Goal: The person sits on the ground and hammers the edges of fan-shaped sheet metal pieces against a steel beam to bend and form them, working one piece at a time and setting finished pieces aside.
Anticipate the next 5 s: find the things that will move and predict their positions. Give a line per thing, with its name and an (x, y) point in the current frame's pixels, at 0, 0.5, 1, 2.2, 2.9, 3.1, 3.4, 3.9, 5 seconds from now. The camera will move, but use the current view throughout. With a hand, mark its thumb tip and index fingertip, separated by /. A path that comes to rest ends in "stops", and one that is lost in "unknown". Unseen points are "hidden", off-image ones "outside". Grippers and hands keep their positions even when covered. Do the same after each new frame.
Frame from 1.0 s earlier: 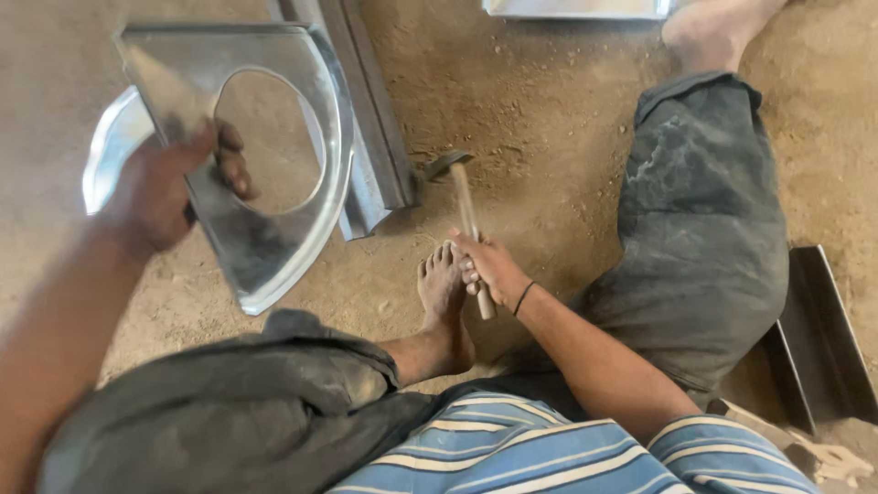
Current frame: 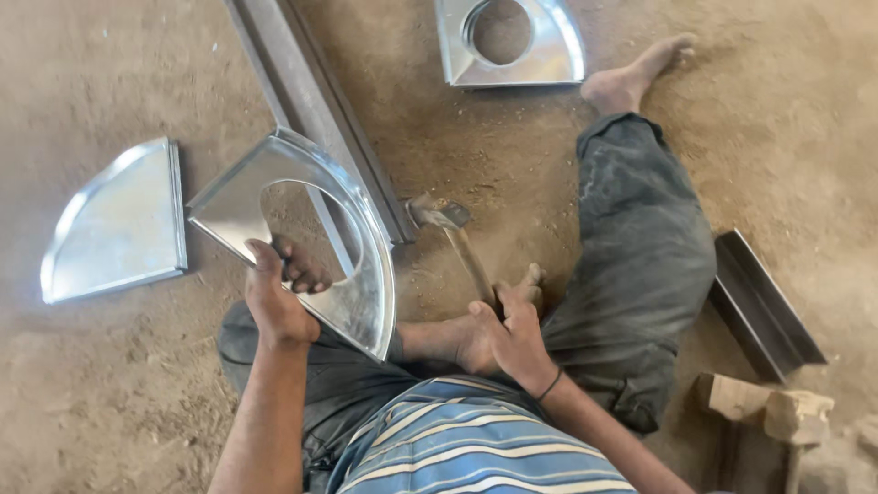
fan-shaped metal sheet with round hole: (263, 231) (278, 232) (282, 228) (276, 247) (282, 240) (281, 241) (282, 246) (280, 241) (282, 255)
hammer with wooden handle: (462, 250) (450, 256) (467, 229) (450, 246) (445, 210) (419, 245) (429, 248) (448, 246) (475, 226)
left hand: (244, 247)/(284, 254) (258, 263)/(299, 273) (266, 263)/(302, 275) (253, 277)/(291, 293) (260, 274)/(294, 289) (255, 273)/(291, 288) (260, 275)/(294, 292) (258, 271)/(291, 290) (261, 280)/(290, 299)
right hand: (474, 303)/(485, 298) (461, 302)/(483, 306) (458, 267)/(458, 266) (460, 284)/(456, 316) (457, 260)/(455, 287) (440, 275)/(441, 298) (443, 276)/(446, 306) (453, 278)/(451, 309) (467, 264)/(459, 295)

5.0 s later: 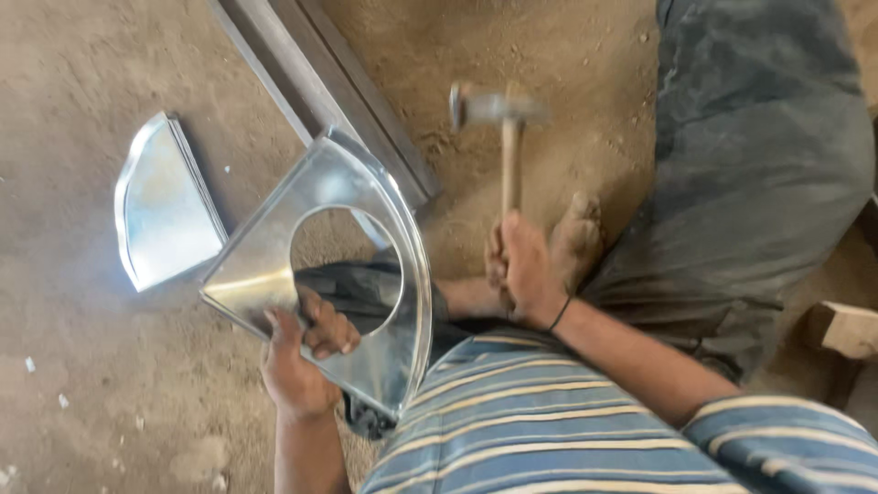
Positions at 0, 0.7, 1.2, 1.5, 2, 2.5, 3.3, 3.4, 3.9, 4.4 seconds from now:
fan-shaped metal sheet with round hole: (288, 269) (284, 257) (270, 237) (271, 236) (271, 238) (258, 243) (233, 251) (226, 242) (218, 238) (198, 236)
hammer with wooden handle: (512, 165) (470, 189) (468, 173) (467, 185) (458, 206) (474, 182) (451, 220) (457, 199) (459, 190) (461, 190)
left hand: (271, 306)/(311, 312) (279, 296)/(315, 299) (269, 289)/(310, 289) (279, 293)/(312, 290) (281, 285)/(314, 281) (284, 289)/(316, 281) (256, 286)/(293, 252) (246, 287)/(283, 252) (248, 261)/(276, 230) (246, 245)/(261, 224)
right hand: (506, 216)/(501, 252) (482, 223)/(487, 255) (485, 216)/(485, 254) (487, 226)/(484, 259) (479, 238)/(484, 275) (494, 226)/(491, 263) (475, 234)/(483, 268) (476, 232)/(479, 268) (478, 228)/(481, 269) (480, 226)/(478, 260)

